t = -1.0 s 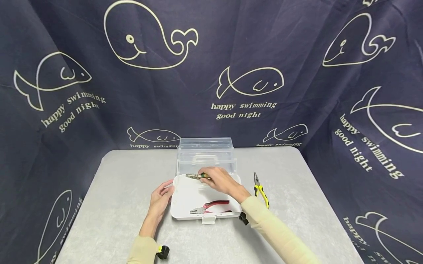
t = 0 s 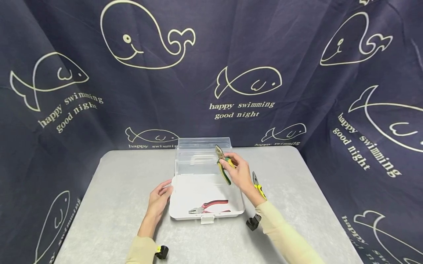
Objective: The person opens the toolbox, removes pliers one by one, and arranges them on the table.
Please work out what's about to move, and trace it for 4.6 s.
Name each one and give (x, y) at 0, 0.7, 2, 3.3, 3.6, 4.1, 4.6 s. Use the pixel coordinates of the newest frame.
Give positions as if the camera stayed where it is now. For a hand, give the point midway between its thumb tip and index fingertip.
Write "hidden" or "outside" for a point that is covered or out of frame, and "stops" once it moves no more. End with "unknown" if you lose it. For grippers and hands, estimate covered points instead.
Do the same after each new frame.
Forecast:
green and yellow handled pliers: (225, 163) (244, 166) (274, 184) (274, 190) stops
right hand: (225, 159) (247, 163) (278, 180) (278, 186) (280, 187) (279, 184) (272, 179)

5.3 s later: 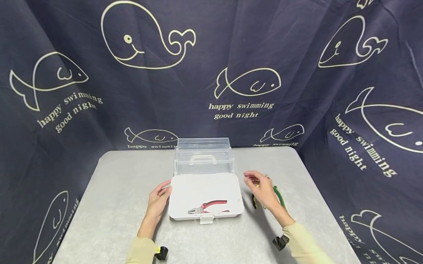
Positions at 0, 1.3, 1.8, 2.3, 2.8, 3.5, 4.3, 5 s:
red handled pliers: (207, 208) (207, 208) (206, 208) (206, 209) (206, 209) (211, 205) (222, 193) (233, 185)
right hand: (249, 177) (210, 199) (207, 206) (206, 209) (208, 213) (210, 212) (218, 194) (234, 182)

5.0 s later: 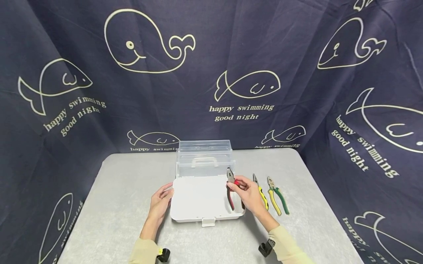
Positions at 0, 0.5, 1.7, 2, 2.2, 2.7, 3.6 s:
red handled pliers: (235, 186) (246, 184) (273, 185) (281, 186) (287, 188) (295, 191) (293, 193)
right hand: (235, 183) (246, 179) (274, 179) (282, 180) (288, 181) (297, 185) (295, 187)

